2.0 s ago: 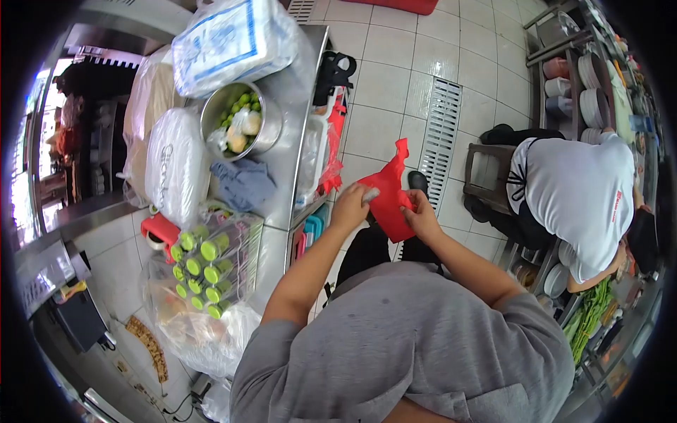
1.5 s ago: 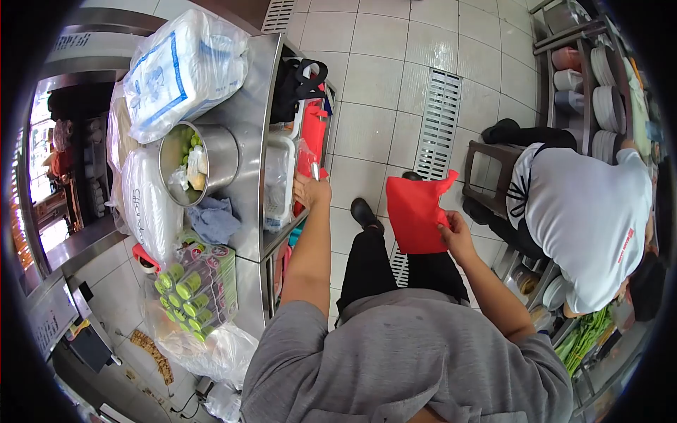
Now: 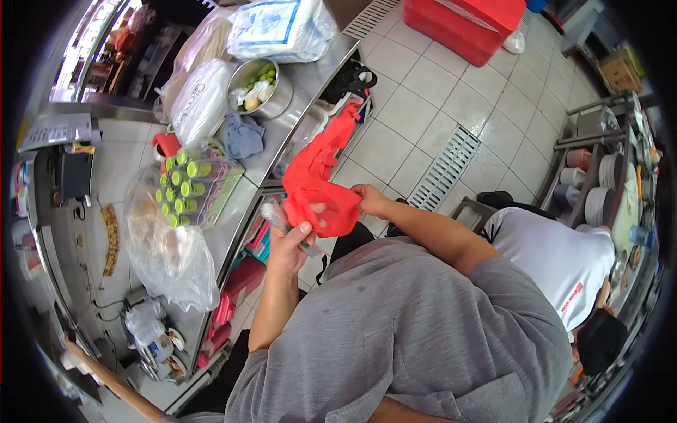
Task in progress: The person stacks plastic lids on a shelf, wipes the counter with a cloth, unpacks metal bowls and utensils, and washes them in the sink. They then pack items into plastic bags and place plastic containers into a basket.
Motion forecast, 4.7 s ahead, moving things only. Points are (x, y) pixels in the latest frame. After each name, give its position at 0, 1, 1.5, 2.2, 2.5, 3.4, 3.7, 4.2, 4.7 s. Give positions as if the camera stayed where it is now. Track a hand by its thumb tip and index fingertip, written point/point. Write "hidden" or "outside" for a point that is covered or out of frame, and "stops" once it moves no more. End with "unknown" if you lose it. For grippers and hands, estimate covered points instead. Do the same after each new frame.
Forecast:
red non-woven carrier bag: (319, 185) (408, 200) (419, 178) (371, 209) (347, 209) (370, 182) (384, 162) (404, 186) (396, 211)
small silver marker-like tube: (291, 229) (362, 197) (378, 198) (318, 228) (265, 208) (281, 169) (327, 178) (351, 186) (378, 189)
left hand: (306, 223)/(302, 206) (374, 210)/(377, 195) (378, 208)/(380, 183) (329, 227)/(333, 222) (284, 213)/(280, 206) (307, 197)/(297, 166) (349, 189)/(340, 164) (357, 197)/(354, 176) (366, 195)/(367, 187)
right hand: (352, 202)/(350, 186) (437, 167)/(442, 156) (394, 198)/(401, 191) (395, 207)/(382, 197) (424, 183)/(423, 174) (400, 161)/(394, 153) (425, 135)/(417, 127) (442, 169)/(448, 154) (396, 200)/(394, 194)

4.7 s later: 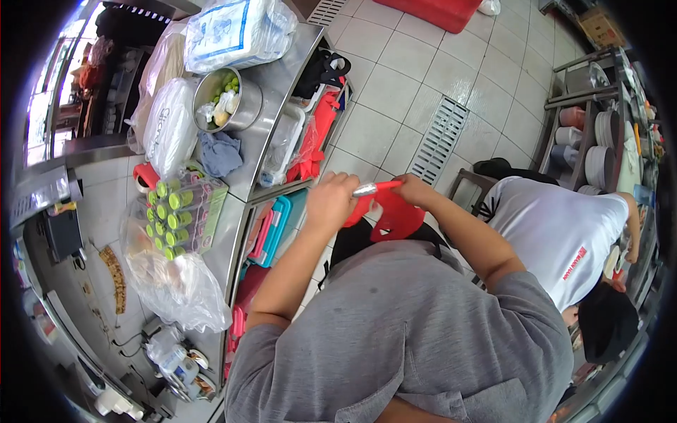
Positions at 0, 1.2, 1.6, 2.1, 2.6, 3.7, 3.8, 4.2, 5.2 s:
red non-woven carrier bag: (391, 211) (275, 115) (275, 115) (275, 115) (275, 115) (275, 115) (275, 115) hidden hidden
small silver marker-like tube: (368, 189) (295, 237) (298, 229) (298, 235) (303, 221) (319, 130) (320, 132) hidden hidden
clear plastic bag of disposable cutlery: hidden hidden hidden hidden (341, 96) (416, 139) (437, 163) (409, 169) (291, 249)
left hand: (356, 198)/(356, 189) (304, 239)/(300, 234) (308, 232)/(304, 227) (309, 236)/(305, 232) (314, 223)/(310, 216) (314, 136)/(320, 125) (315, 137)/(322, 125) (372, 186)/(378, 166) (296, 276)/(288, 272)
right hand: (390, 193)/(387, 186) (279, 173)/(275, 169) (301, 170)/(294, 163) (326, 78)/(334, 71) (357, 95)/(354, 90) (432, 151)/(432, 139) (450, 174)/(451, 164) (415, 189)/(411, 183) (304, 167)/(301, 158)

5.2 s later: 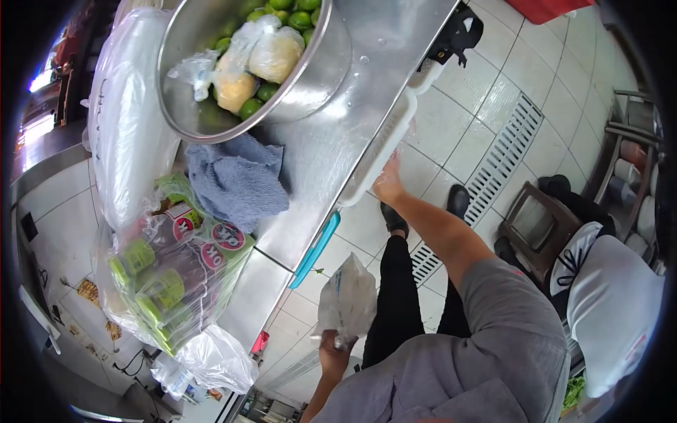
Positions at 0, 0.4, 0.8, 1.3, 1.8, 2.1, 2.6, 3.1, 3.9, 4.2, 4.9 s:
small silver marker-like tube: hidden hidden (430, 414) outside (407, 416) (352, 399) (329, 413) hidden hidden hidden outside
clear plastic bag of disposable cutlery: (347, 299) (388, 304) (372, 399) outside (327, 410) (312, 395) (359, 417) outside (436, 408) (456, 355) outside
red non-woven carrier bag: hidden (487, 224) (496, 345) outside outside outside outside hidden hidden hidden outside
left hand: (356, 340)/(343, 334) (378, 340)/(355, 305) (443, 410)/(466, 399) outside (413, 416)/(412, 415) (376, 401)/(368, 396) (350, 413)/(337, 407) outside (213, 404)/(229, 382) (229, 363)/(247, 321) outside
right hand: (368, 174)/(364, 159) (519, 225)/(499, 211) (529, 320)/(493, 303) unknown

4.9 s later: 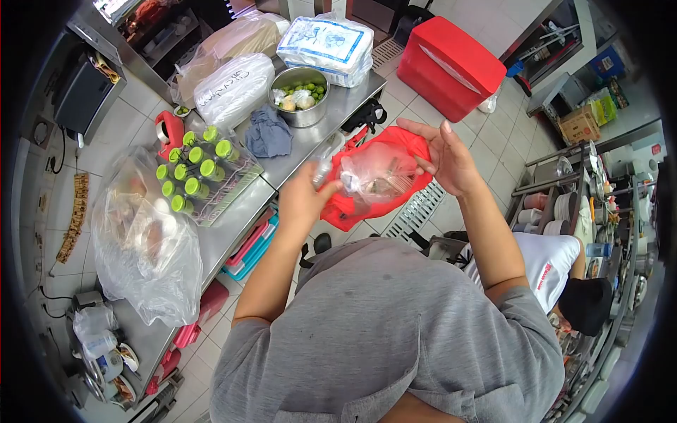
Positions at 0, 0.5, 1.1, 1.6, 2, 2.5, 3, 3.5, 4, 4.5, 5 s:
small silver marker-like tube: (322, 172) (362, 179) (454, 172) (490, 101) (527, 99) (464, 68) (515, 65) (577, 118) (595, 145) hidden hidden
clear plastic bag of disposable cutlery: (377, 174) (417, 169) (486, 174) (513, 122) (538, 132) (533, 171) hidden hidden hidden hidden (574, 136)
red non-woven carrier bag: (381, 182) (420, 172) (488, 179) (513, 123) (535, 129) (530, 167) (548, 163) (556, 157) (568, 135) (579, 112) (574, 139)
left hand: (339, 184)/(323, 169) (369, 193)/(364, 170) (454, 184)/(460, 174) (492, 108)/(495, 104) (524, 99)/(526, 98) (466, 73)/(463, 67) (516, 62)/(513, 55) (577, 116)/(578, 115) (595, 145)/(596, 145) (603, 163)/(602, 164) (589, 153)/(587, 157)
right hand: (444, 121)/(399, 128) (501, 131)/(464, 117) (518, 164)/(518, 153) (528, 129)/(526, 127) (554, 144)/(553, 144) (542, 178)/(539, 183) (553, 167)/(550, 169) (560, 163)/(556, 162) (568, 158)/(565, 154) (572, 144)/(569, 141) (572, 127)/(571, 126)

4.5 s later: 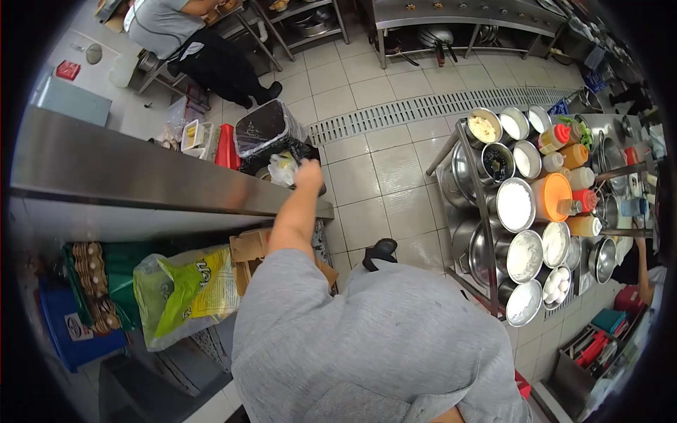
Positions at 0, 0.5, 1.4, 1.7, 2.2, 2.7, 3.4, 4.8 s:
small silver marker-like tube: hidden hidden (518, 373) (538, 365) hidden hidden hidden hidden
clear plastic bag of disposable cutlery: hidden (436, 313) hidden hidden (515, 376) (596, 370) (623, 343) (632, 319)
red non-woven carrier bag: (523, 385) (442, 309) (412, 382) (437, 383) (516, 373) (596, 370) (623, 344) (633, 315)
left hand: (316, 173)/(315, 169) (412, 256)/(417, 249) (508, 378)/(507, 375) (531, 368)/(529, 365) (570, 360)/(570, 357) (601, 348)/(601, 345) (632, 341)/(631, 341) (636, 316)/(635, 312)
right hand: (483, 310)/(473, 314) (438, 336)/(433, 335) (418, 384)/(414, 381) (443, 387)/(439, 384) (509, 390)/(507, 387) (593, 394)/(592, 393) (608, 364)/(607, 364) (609, 355)/(607, 358)

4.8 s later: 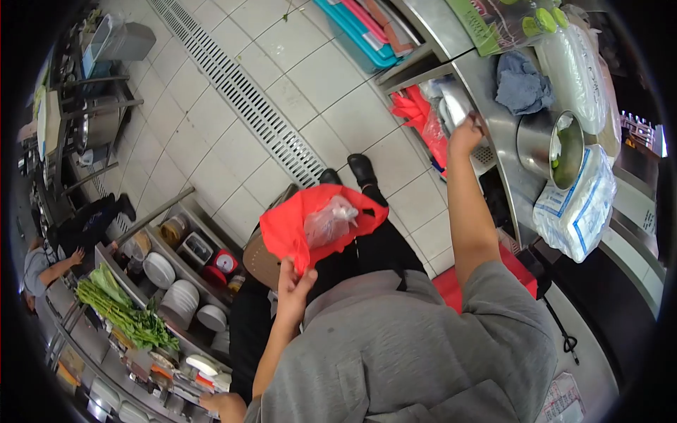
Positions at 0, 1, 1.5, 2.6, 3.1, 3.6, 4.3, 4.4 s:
red non-woven carrier bag: hidden hidden hidden (503, 136) (432, 160) (369, 219) hidden hidden
small silver marker-like tube: hidden (321, 226) (404, 173) hidden hidden hidden hidden hidden
clear plastic bag of disposable cutlery: (330, 221) (322, 199) (322, 200) (308, 192) (312, 190) (312, 189) (322, 176) (325, 174)
red non-woven carrier bag: (315, 222) (287, 213) (307, 203) (299, 196) (302, 193) (301, 192) (319, 179) (321, 177)
left hand: (314, 271)/(303, 254) (298, 268)/(301, 230) (314, 255)/(306, 233) (303, 233)/(299, 224) (306, 227)/(301, 221) (306, 226)/(300, 220) (312, 216)/(304, 208) (314, 211)/(305, 204)
right hand: (468, 113)/(475, 111) (306, 207)/(293, 199) (400, 173)/(404, 162) (501, 158)/(504, 157) (422, 213)/(439, 199) (401, 220)/(397, 205) (489, 179)/(489, 178) (486, 179)/(487, 179)

